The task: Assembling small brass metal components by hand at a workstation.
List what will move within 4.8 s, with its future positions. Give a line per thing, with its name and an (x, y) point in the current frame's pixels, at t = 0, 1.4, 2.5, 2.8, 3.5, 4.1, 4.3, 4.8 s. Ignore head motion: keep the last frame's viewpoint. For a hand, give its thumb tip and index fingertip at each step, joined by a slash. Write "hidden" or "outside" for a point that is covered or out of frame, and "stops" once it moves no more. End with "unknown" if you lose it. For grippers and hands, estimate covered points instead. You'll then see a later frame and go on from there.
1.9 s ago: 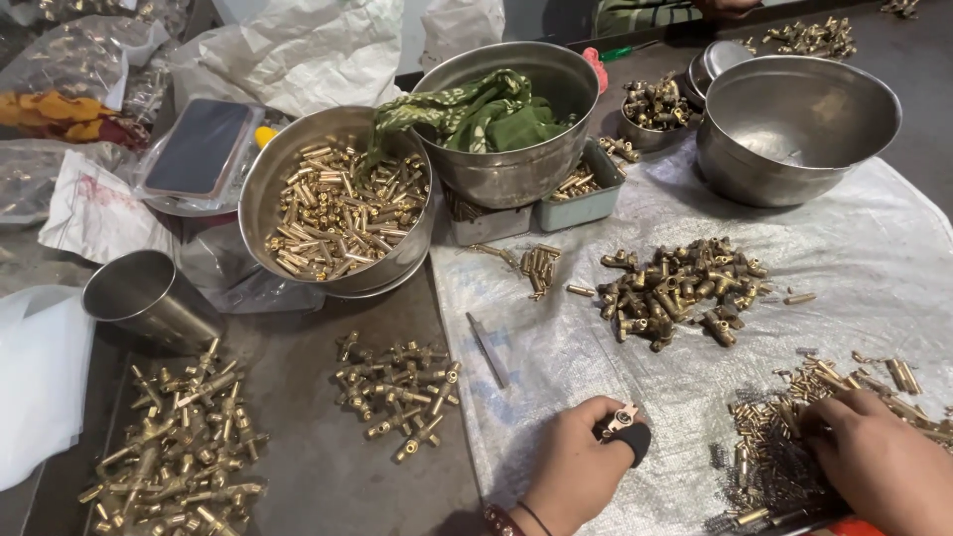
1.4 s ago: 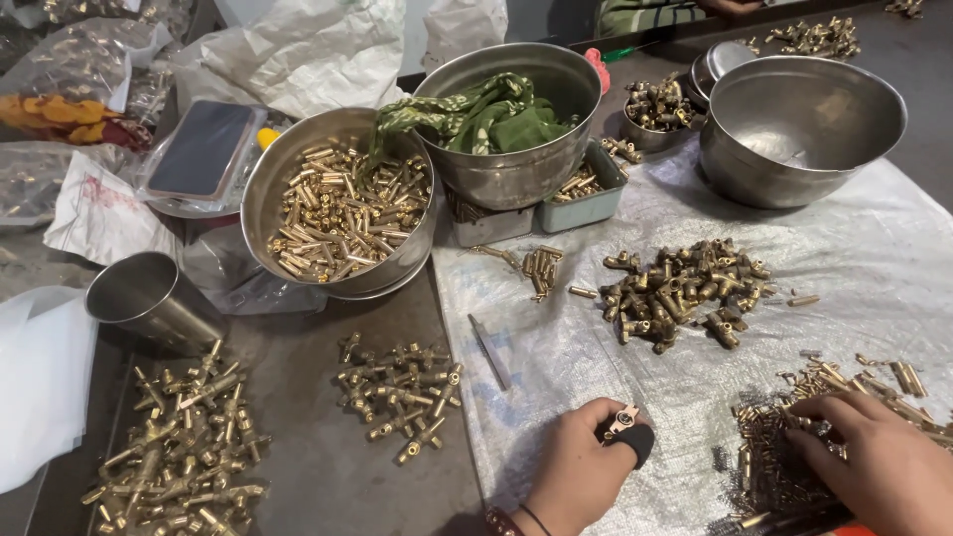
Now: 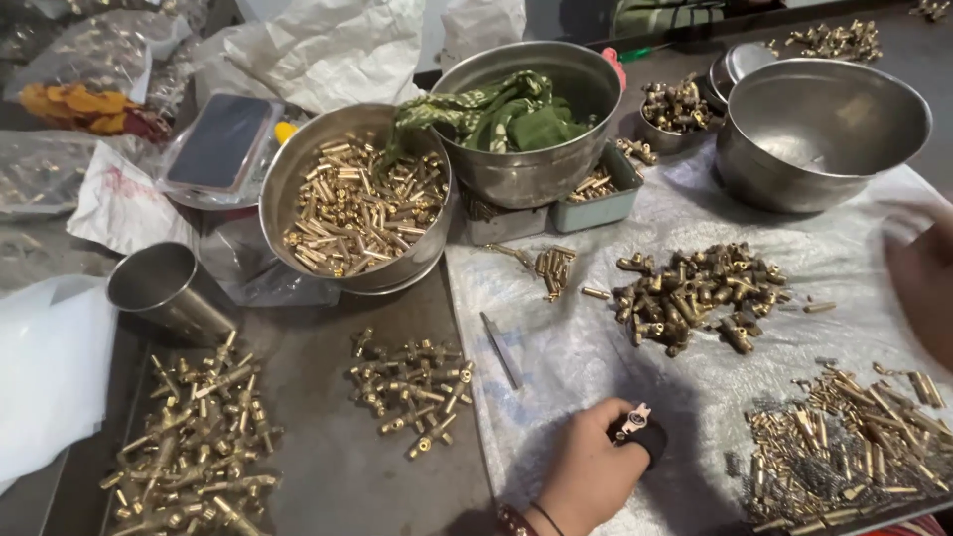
thin brass rod: hidden hidden (871, 382) (698, 432) (690, 431) (690, 431) (687, 430) (673, 427)
left hand: (651, 434)/(645, 426) (656, 436)/(658, 427) (648, 444)/(647, 433) (648, 442)/(662, 426) (657, 454)/(667, 439) (653, 453)/(663, 437) (650, 455)/(658, 436) (647, 453)/(655, 436)

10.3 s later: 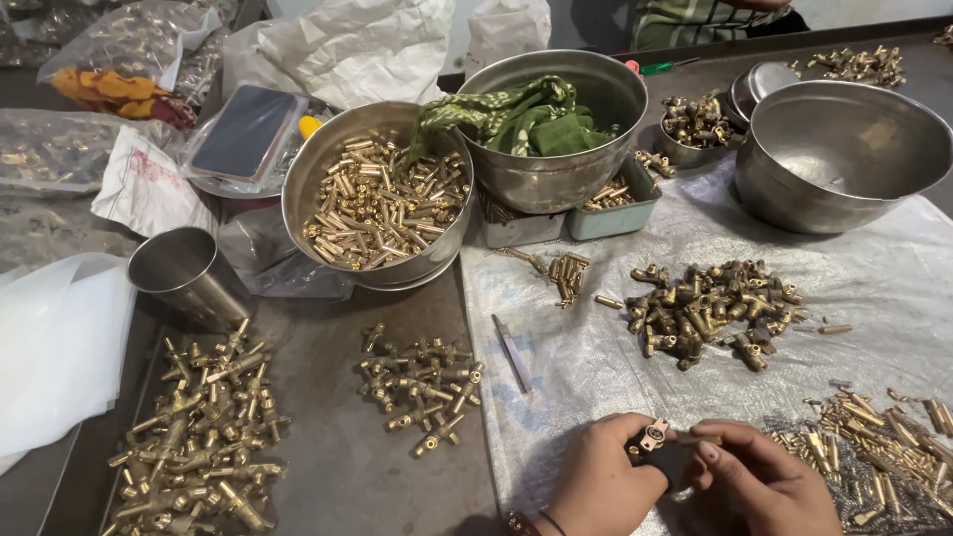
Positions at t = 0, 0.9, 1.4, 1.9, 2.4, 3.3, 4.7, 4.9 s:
handful of brass valve bodies: (654, 436) (654, 445) (658, 445) (660, 449) (662, 453) (664, 443) stops
left hand: (654, 466)/(662, 440) (669, 465)/(666, 453) (663, 469)/(664, 437) (660, 476)/(671, 443) (675, 470)/(671, 449) (665, 468)/(671, 441) stops

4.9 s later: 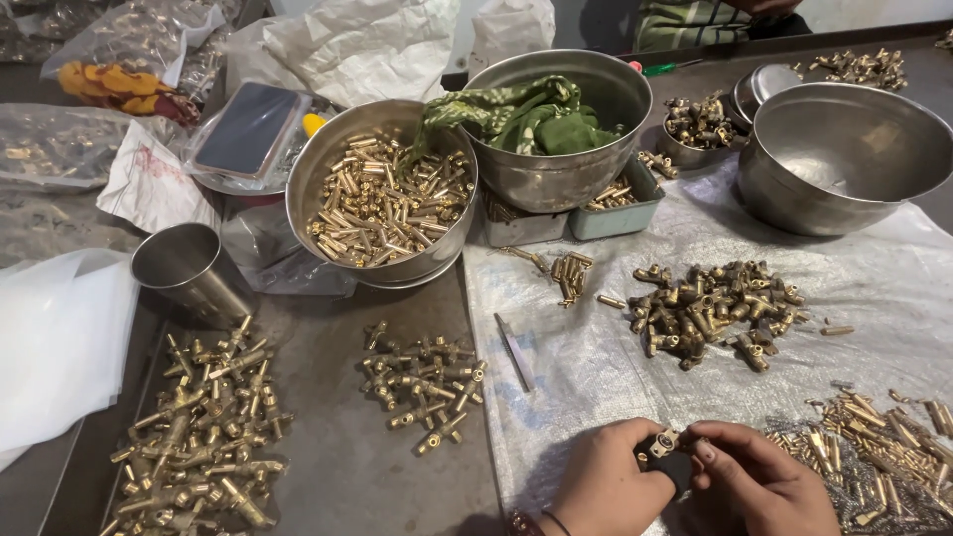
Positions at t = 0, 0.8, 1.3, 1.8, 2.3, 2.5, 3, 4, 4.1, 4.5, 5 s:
handful of brass valve bodies: (663, 444) (661, 445) (662, 447) (660, 449) (656, 451) (656, 454) (663, 452) (672, 465) (670, 469) (652, 498) (647, 485)
thin brass rod: (688, 439) (688, 441) (715, 420) (714, 420) (694, 439) (692, 440) (724, 414) (692, 446) (689, 452) hidden hidden
left hand: (668, 469)/(665, 442) (670, 468)/(666, 443) (666, 470)/(671, 443) (668, 469)/(667, 445) (675, 466)/(667, 450) (675, 466)/(666, 454) (661, 478)/(673, 447) (671, 497)/(695, 483) (677, 496)/(701, 486) (676, 446)/(693, 479) (647, 400)/(684, 477)
right hand: (709, 455)/(695, 432) (708, 455)/(695, 433) (753, 420)/(735, 397) (748, 428)/(730, 400) (726, 448)/(712, 420) (721, 451)/(707, 424) (753, 429)/(734, 402) (714, 440)/(699, 424) (711, 449)/(698, 434) (726, 458)/(716, 421) (766, 433)/(749, 419)

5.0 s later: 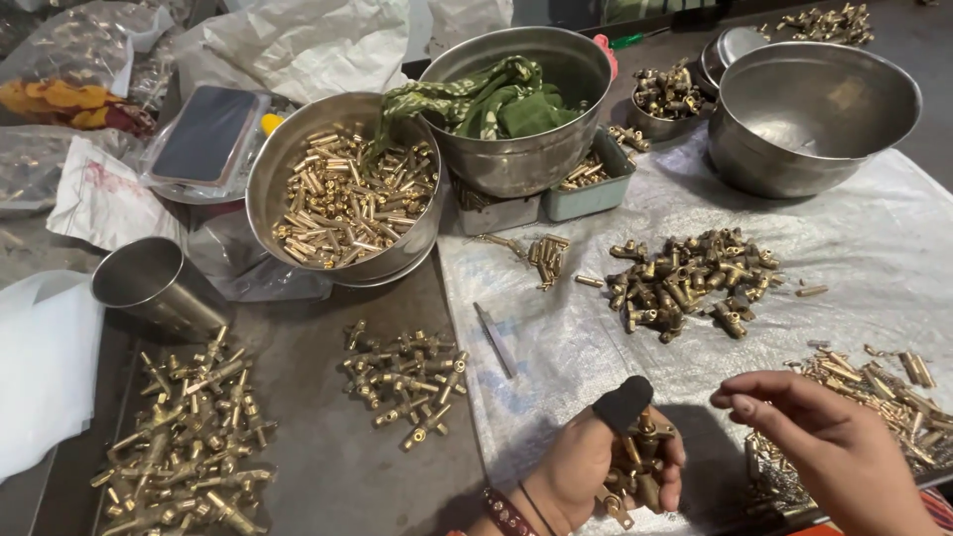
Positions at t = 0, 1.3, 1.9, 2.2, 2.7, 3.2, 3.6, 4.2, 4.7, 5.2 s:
handful of brass valve bodies: (636, 465) (639, 486) (625, 476) (622, 481) (621, 455) (624, 457) (626, 453) (607, 432) stops
left hand: (631, 380)/(671, 453) (657, 418)/(678, 459) (646, 415)/(656, 439) (644, 418)/(654, 437) (624, 397)/(640, 422) (623, 388)/(634, 424) (616, 384)/(639, 429) (596, 368)/(622, 399) (591, 366)/(617, 395) (588, 364)/(616, 404)
right hand: (750, 402)/(733, 389) (676, 449)/(660, 439) (662, 443)/(643, 420) (662, 443)/(644, 421) (793, 373)/(787, 357) (781, 371)/(774, 348) (811, 377)/(807, 356) (771, 387)/(774, 370) (754, 407)/(757, 391) (739, 421)/(741, 399)

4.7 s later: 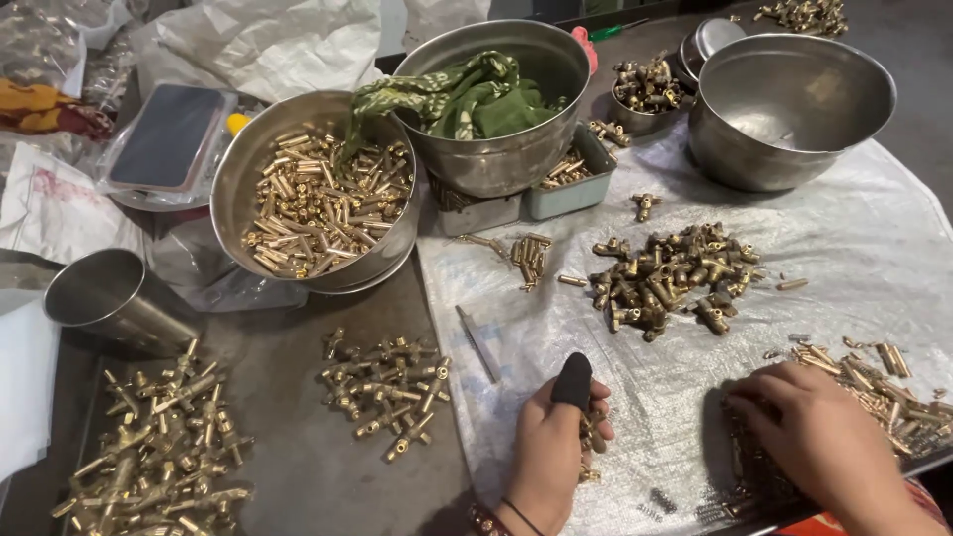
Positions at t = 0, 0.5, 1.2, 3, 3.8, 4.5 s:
handful of brass valve bodies: (591, 432) (588, 431) (599, 447) (592, 438) (592, 426) (597, 407)
flanged brass valve body: (645, 205) (645, 205) (645, 205) (616, 213) (671, 345) (662, 411)
left hand: (575, 370)/(602, 398) (572, 368)/(601, 407) (588, 382)/(615, 413) (601, 436)/(611, 432) (617, 433)/(612, 438) (607, 416)/(617, 416)
right hand: (737, 403)/(740, 387) (723, 418)/(725, 396) (648, 441)/(647, 416) (630, 225)/(639, 203) (675, 366)/(662, 340) (656, 430)/(644, 408)

